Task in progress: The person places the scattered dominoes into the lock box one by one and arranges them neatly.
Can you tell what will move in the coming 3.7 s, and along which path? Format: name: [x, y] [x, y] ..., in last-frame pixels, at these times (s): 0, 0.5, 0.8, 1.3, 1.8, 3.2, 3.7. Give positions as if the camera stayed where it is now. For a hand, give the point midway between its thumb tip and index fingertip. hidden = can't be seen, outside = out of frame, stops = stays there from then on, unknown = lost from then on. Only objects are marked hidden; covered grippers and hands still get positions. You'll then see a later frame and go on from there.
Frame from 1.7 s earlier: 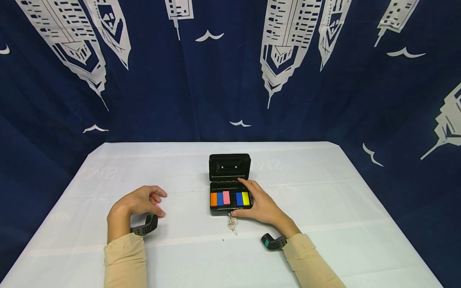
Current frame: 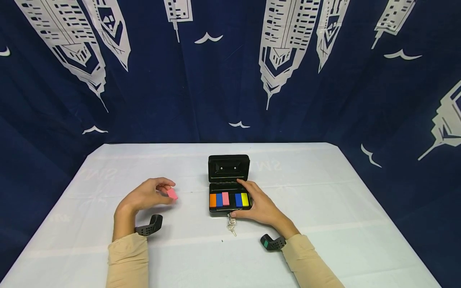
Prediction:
pink domino: [172, 194] [183, 190] [191, 186] [207, 185] [217, 187] [231, 199] [232, 199]
left hand: [180, 195] [190, 190] [198, 187] [212, 186] [224, 187] [238, 199] [238, 200]

